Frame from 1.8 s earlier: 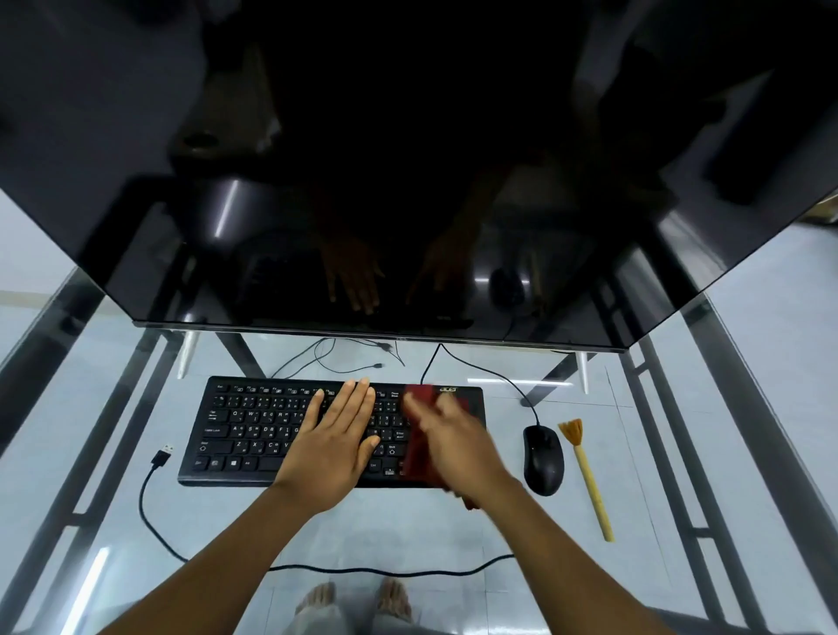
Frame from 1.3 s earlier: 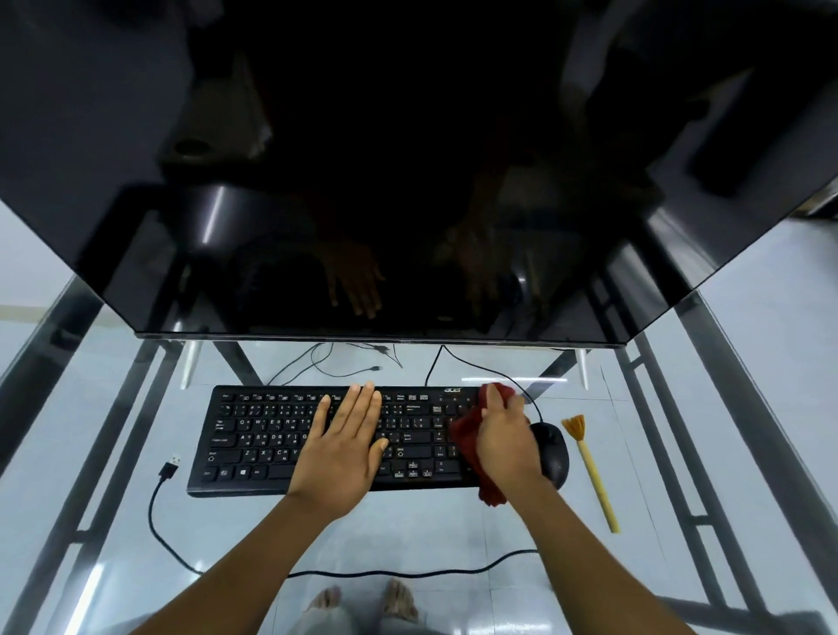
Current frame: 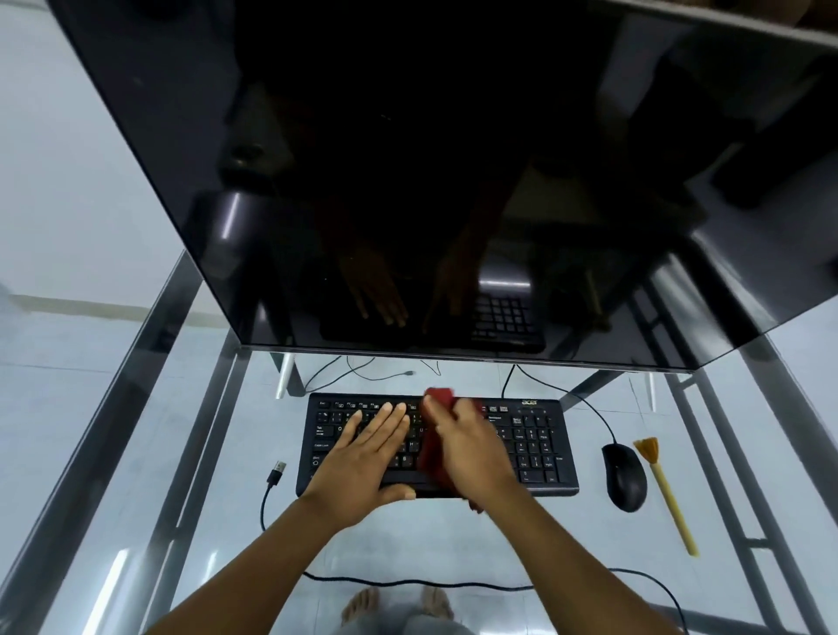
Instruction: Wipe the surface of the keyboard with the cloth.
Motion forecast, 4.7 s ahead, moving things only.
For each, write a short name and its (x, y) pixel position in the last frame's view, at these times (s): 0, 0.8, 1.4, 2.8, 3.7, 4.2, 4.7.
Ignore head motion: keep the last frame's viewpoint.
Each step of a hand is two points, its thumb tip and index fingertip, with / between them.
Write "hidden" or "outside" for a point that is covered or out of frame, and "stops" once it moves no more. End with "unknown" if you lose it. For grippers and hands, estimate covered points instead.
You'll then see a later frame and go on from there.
dark red cloth: (437, 441) (420, 437) (407, 492) (364, 466) (327, 458) (340, 465) (369, 490)
left hand: (417, 488)/(403, 419) (357, 487)/(311, 395) (356, 488)/(321, 395) (340, 488)/(308, 387) (340, 484)/(305, 386) (335, 504)/(310, 389) (334, 507)/(311, 392)
right hand: (438, 434)/(430, 394) (424, 417)/(420, 380) (409, 488)/(373, 450) (365, 466)/(338, 421) (319, 467)/(298, 444) (340, 471)/(308, 442) (377, 487)/(332, 472)

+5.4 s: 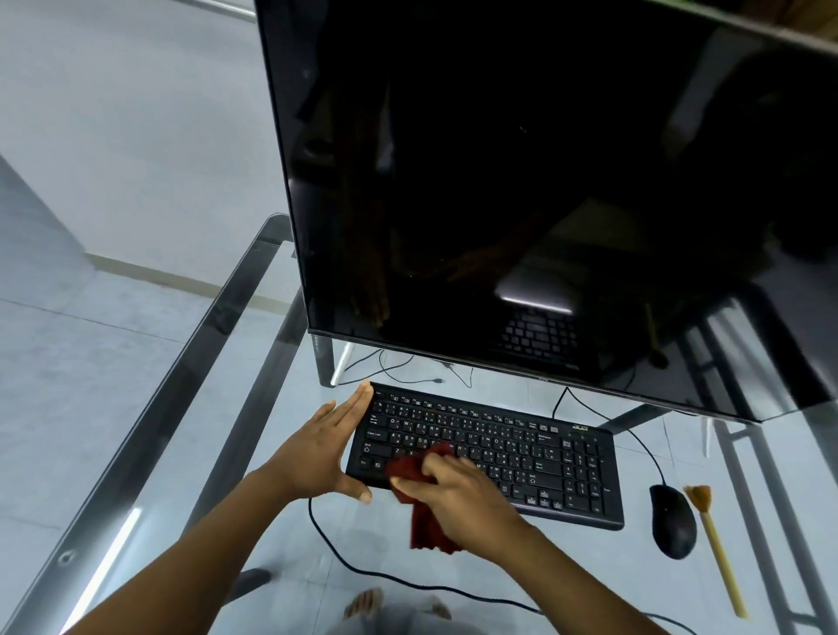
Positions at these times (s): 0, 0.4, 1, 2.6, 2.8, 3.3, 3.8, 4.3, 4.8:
dark red cloth: (423, 495) (421, 469) (417, 479) (377, 470) (408, 453) (477, 483) (515, 454) (527, 480) (599, 479)
left hand: (382, 498)/(369, 384) (387, 491)/(368, 382) (385, 495)/(367, 382) (383, 486)/(366, 380) (388, 491)/(370, 383) (415, 435)/(404, 376) (440, 444)/(438, 408) (504, 451)/(495, 417) (534, 461)/(533, 424)
right hand: (424, 502)/(390, 477) (417, 463)/(399, 436) (400, 488)/(386, 470) (371, 471)/(354, 441) (413, 455)/(389, 416) (472, 476)/(465, 466) (524, 424)/(524, 399) (519, 456)/(512, 421) (599, 457)/(591, 427)

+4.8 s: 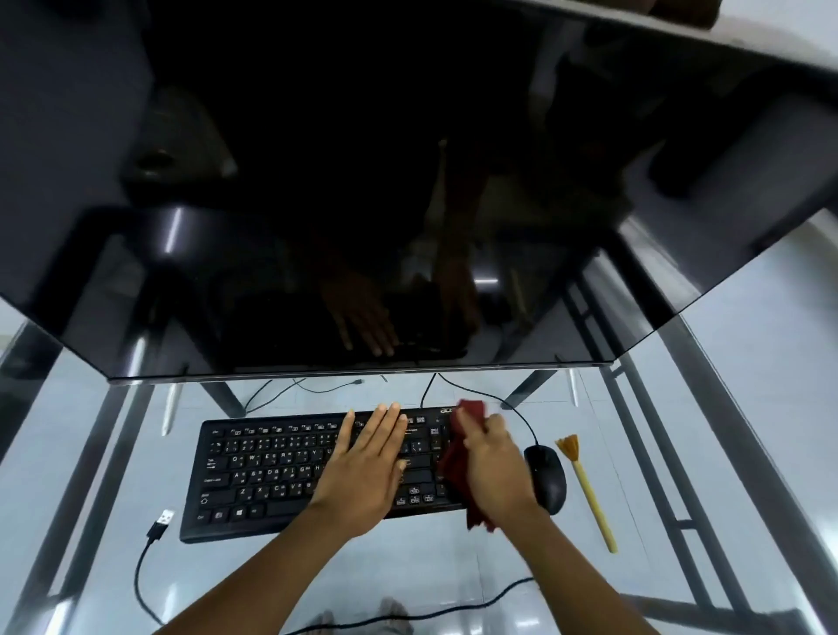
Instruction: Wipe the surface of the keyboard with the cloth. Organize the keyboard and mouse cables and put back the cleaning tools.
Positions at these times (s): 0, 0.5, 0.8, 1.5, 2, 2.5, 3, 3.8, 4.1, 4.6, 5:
black keyboard: (340, 470) (340, 470) (340, 470) (340, 470) (340, 470) (340, 470) (349, 466) (343, 430) (341, 410) stops
dark red cloth: (462, 461) (449, 474) (468, 460) (544, 465) (631, 474) (637, 478) stops
left hand: (398, 460)/(397, 419) (402, 461)/(397, 420) (403, 461)/(398, 420) (484, 446)/(477, 402) (579, 451)/(567, 405) (455, 441)/(437, 393) (216, 486)/(177, 463) (253, 484)/(196, 441) (253, 459)/(197, 415) (253, 450)/(196, 413) (280, 445)/(239, 408)
right hand: (461, 438)/(452, 409) (433, 513)/(448, 441) (472, 440)/(478, 400) (542, 443)/(525, 413) (618, 443)/(630, 444) (540, 452)/(545, 416) (460, 460)/(484, 430) (431, 469)/(473, 415) (426, 441)/(464, 391) (424, 432)/(463, 393) (476, 435)/(499, 401)

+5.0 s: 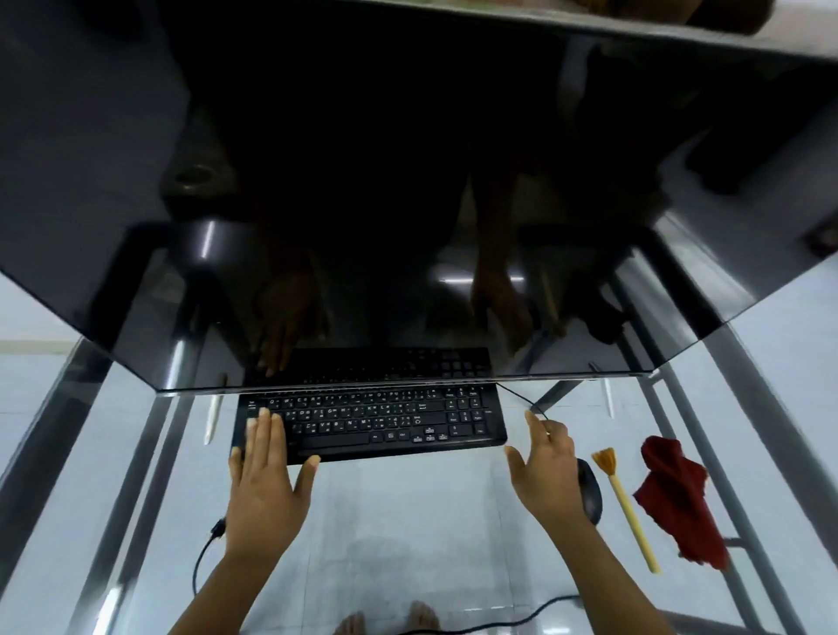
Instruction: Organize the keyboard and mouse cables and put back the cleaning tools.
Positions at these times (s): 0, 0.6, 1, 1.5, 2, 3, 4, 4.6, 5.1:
black wired mouse: (587, 491) (570, 423) (581, 401) (576, 407) (581, 400) stops
black USB cable: (439, 631) (439, 631) (439, 631) (439, 631) (353, 628) (437, 357) (435, 372) (417, 434) (420, 411)
left hand: (315, 456)/(275, 418) (425, 453)/(403, 410) (412, 452)/(385, 410) (304, 467)/(269, 434) (216, 517)/(210, 536) (228, 146)/(298, 93) (444, 378)/(406, 450) (431, 331)/(461, 441) (484, 361)/(503, 471)
right hand: (508, 447)/(532, 413) (564, 446)/(576, 416) (573, 413)/(585, 389) (568, 432)/(588, 400) (402, 452)/(400, 423) (524, 444)/(490, 460) (486, 377)/(473, 370) (409, 448)/(405, 445) (469, 389)/(484, 405)

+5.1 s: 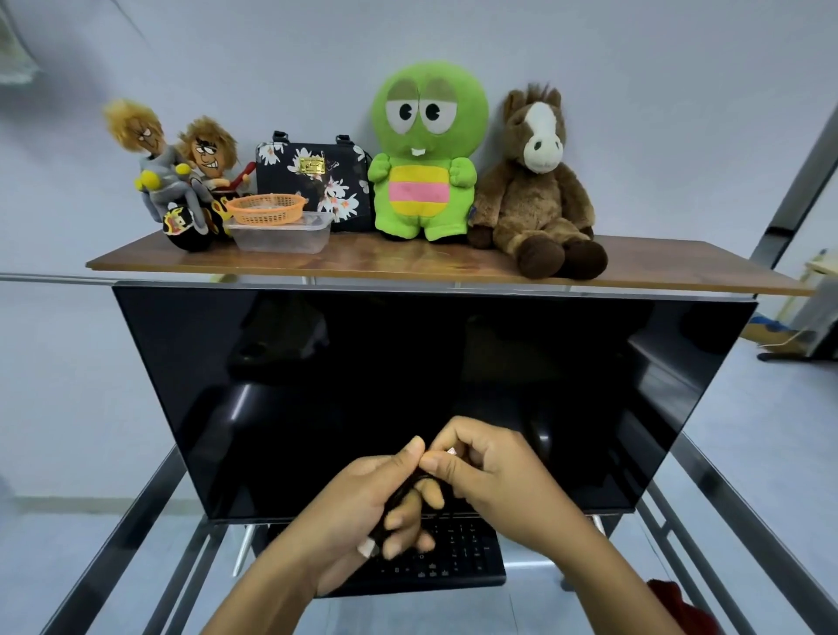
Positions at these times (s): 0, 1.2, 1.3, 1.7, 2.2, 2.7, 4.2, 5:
dark red cloth: (681, 610) (681, 610) (681, 610) (681, 610) (681, 610) (681, 610) (683, 623) (834, 293)
black USB cable: (406, 495) (432, 476) (435, 495) (465, 533) (550, 560) (536, 558) (545, 559) hidden
small yellow brush: outside outside outside outside outside hidden (640, 625) (813, 243)
left hand: (425, 440)/(440, 505) (441, 473)/(447, 448) (442, 493)/(451, 459) (449, 498)/(454, 529) (530, 552)/(523, 558) (522, 571)/(517, 561) (618, 591)/(605, 584) (776, 209)/(749, 212)
right hand: (421, 456)/(430, 468) (442, 470)/(438, 501) (443, 475)/(441, 512) (466, 505)/(459, 528) (565, 552)/(568, 555) (561, 577)/(562, 573) (678, 614)/(676, 604) (824, 265)/(816, 269)

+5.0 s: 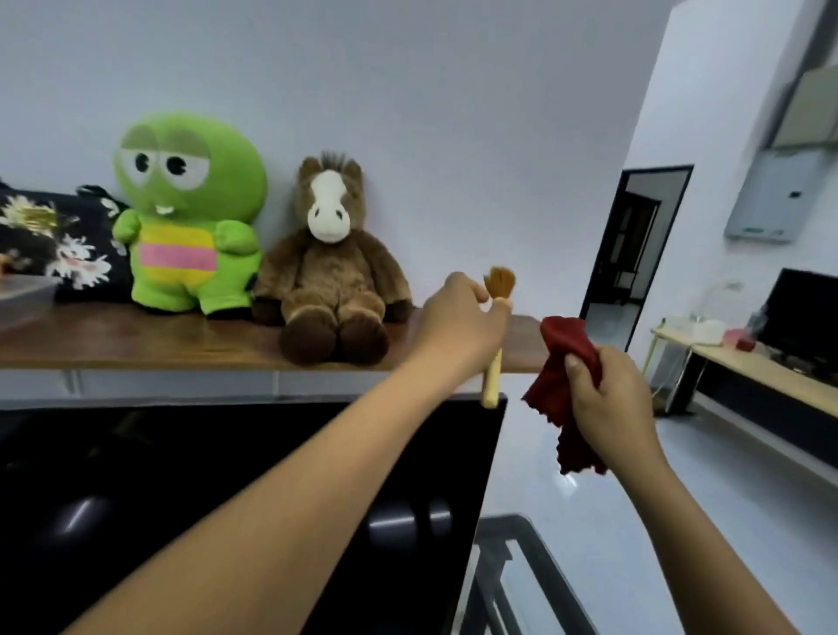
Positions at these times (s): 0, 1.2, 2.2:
dark red cloth: (567, 390) (471, 344) (452, 334)
small yellow brush: (495, 340) (421, 348) (428, 349)
left hand: (504, 294)/(485, 296) (426, 339)/(413, 337) (422, 338)/(417, 338)
right hand: (571, 354)/(567, 357) (471, 306)/(474, 334) (451, 346)/(445, 344)

